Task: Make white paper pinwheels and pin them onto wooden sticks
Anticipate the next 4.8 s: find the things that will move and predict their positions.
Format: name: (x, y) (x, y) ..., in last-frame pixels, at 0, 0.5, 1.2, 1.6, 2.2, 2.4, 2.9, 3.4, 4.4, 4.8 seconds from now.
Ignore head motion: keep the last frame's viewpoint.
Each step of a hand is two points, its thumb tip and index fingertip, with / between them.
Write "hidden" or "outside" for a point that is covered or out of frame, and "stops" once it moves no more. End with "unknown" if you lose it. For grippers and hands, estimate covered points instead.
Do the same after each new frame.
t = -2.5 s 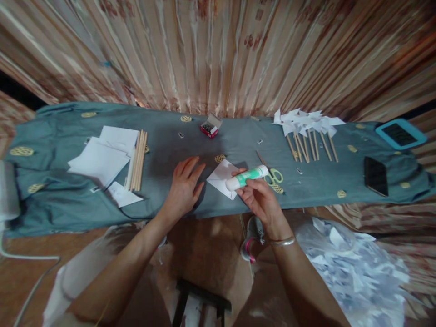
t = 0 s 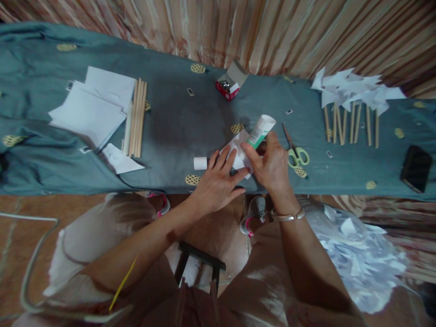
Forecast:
white and green glue stick: (258, 134) (263, 138) (264, 132) (260, 132) (259, 136) (261, 137) (283, 130) (294, 138) (253, 151) (252, 151)
white glue stick cap: (200, 163) (200, 163) (200, 163) (200, 163) (200, 163) (200, 163) (200, 163) (200, 163) (211, 158) (214, 159)
left hand: (242, 190)/(248, 170) (242, 190)/(249, 170) (242, 190)/(249, 170) (242, 189)/(248, 170) (242, 190)/(248, 170) (241, 190)/(249, 169) (241, 190)/(248, 170) (235, 188)/(249, 170) (214, 166)/(216, 153) (218, 167)/(220, 153)
right hand: (242, 143)/(254, 143) (247, 147)/(259, 144) (247, 140)/(259, 139) (244, 141)/(255, 140) (243, 146)/(255, 144) (245, 146)/(257, 145) (264, 135)/(273, 135) (288, 132)/(285, 139) (256, 149)/(250, 149) (254, 149)/(250, 151)

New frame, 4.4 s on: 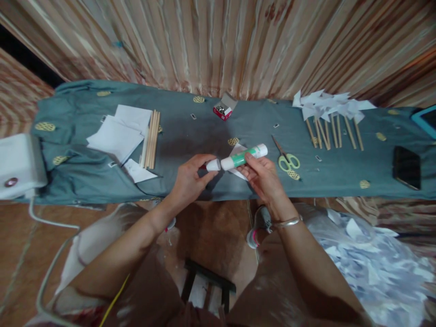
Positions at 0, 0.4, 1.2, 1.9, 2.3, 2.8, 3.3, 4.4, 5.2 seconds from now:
white and green glue stick: (245, 156) (244, 156) (236, 158) (212, 147) stops
white glue stick cap: (212, 165) (215, 166) (212, 163) (192, 152) stops
left hand: (215, 172)/(216, 161) (218, 172)/(219, 161) (217, 169)/(217, 159) (201, 156)/(201, 149) (235, 178)/(239, 172) (241, 181)/(240, 180) (241, 184)/(242, 186) (240, 182)/(241, 182) (240, 181)/(241, 182)
right hand: (246, 153)/(244, 155) (245, 154)/(243, 157) (233, 157)/(234, 157) (259, 166)/(252, 161) (257, 176)/(248, 168) (257, 183)/(249, 171) (247, 185)/(247, 180) (244, 180)/(247, 181) (244, 179)/(245, 178)

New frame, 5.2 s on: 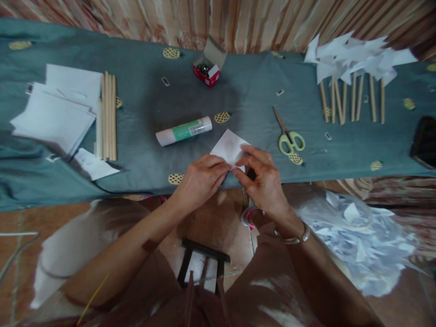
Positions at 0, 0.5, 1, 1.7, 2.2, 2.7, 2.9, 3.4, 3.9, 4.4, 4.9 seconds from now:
left hand: (229, 172)/(230, 172) (229, 172)/(230, 170) (228, 172)/(230, 170) (227, 170)/(228, 168) (229, 173)/(227, 168) (230, 174)/(227, 172) (230, 173)/(226, 174) (228, 178)/(226, 180) (228, 181)/(232, 176) (230, 182)/(233, 180) (230, 180)/(234, 179)
right hand: (234, 169)/(235, 167) (234, 169)/(230, 161) (236, 172)/(226, 161) (252, 163)/(246, 147) (246, 169)/(240, 159) (243, 175)/(238, 162) (243, 175)/(239, 162) (246, 174)/(243, 171) (244, 173)/(242, 174) (240, 169)/(239, 171) (238, 167)/(237, 170)

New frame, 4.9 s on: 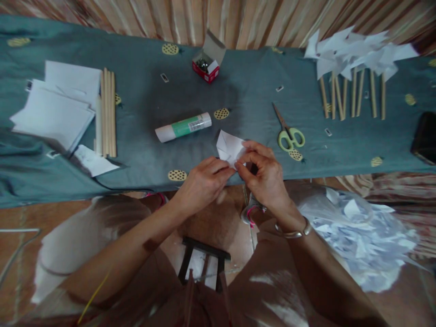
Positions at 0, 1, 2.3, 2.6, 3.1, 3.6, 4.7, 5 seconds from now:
right hand: (237, 164)/(237, 167) (235, 163)/(236, 165) (239, 170)/(230, 160) (240, 170)/(228, 159) (236, 175)/(221, 157) (256, 160)/(249, 143) (246, 174)/(244, 161) (247, 172)/(245, 172)

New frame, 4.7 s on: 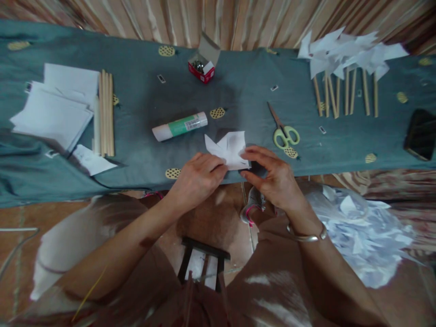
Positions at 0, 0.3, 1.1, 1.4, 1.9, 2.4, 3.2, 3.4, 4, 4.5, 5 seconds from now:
left hand: (225, 172)/(224, 172) (225, 175)/(223, 177) (228, 179)/(235, 178) (228, 179)/(234, 177) (228, 179)/(235, 176) (231, 177)/(235, 175) (231, 175)/(232, 176) (230, 176)/(232, 176) (230, 177)/(230, 176) (227, 175)/(229, 173) (216, 160)/(220, 161)
right hand: (242, 172)/(240, 159) (243, 170)/(241, 170) (239, 165)/(237, 159) (242, 170)/(242, 169) (238, 168)/(235, 166) (239, 167)/(233, 166) (237, 167)/(229, 163) (238, 167)/(227, 162) (236, 167)/(225, 162) (253, 156)/(245, 142) (251, 154)/(246, 146)

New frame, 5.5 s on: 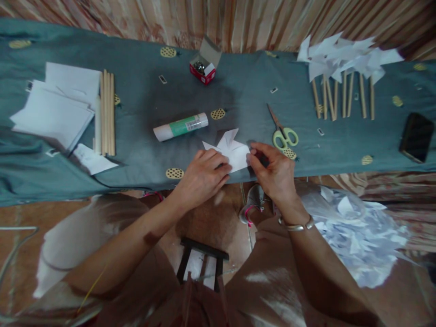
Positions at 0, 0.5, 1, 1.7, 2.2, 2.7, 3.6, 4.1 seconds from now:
left hand: (229, 176)/(230, 173) (224, 171)/(224, 171) (218, 169)/(219, 171) (220, 171)/(222, 172) (229, 178)/(234, 173) (232, 174)/(234, 172) (232, 171)/(234, 170) (231, 169)/(234, 167)
right hand: (251, 156)/(248, 146) (250, 162)/(243, 152) (242, 169)/(239, 163) (238, 169)/(236, 168) (240, 163)/(239, 165) (237, 162)/(238, 164) (239, 163)/(235, 164) (244, 160)/(239, 158)

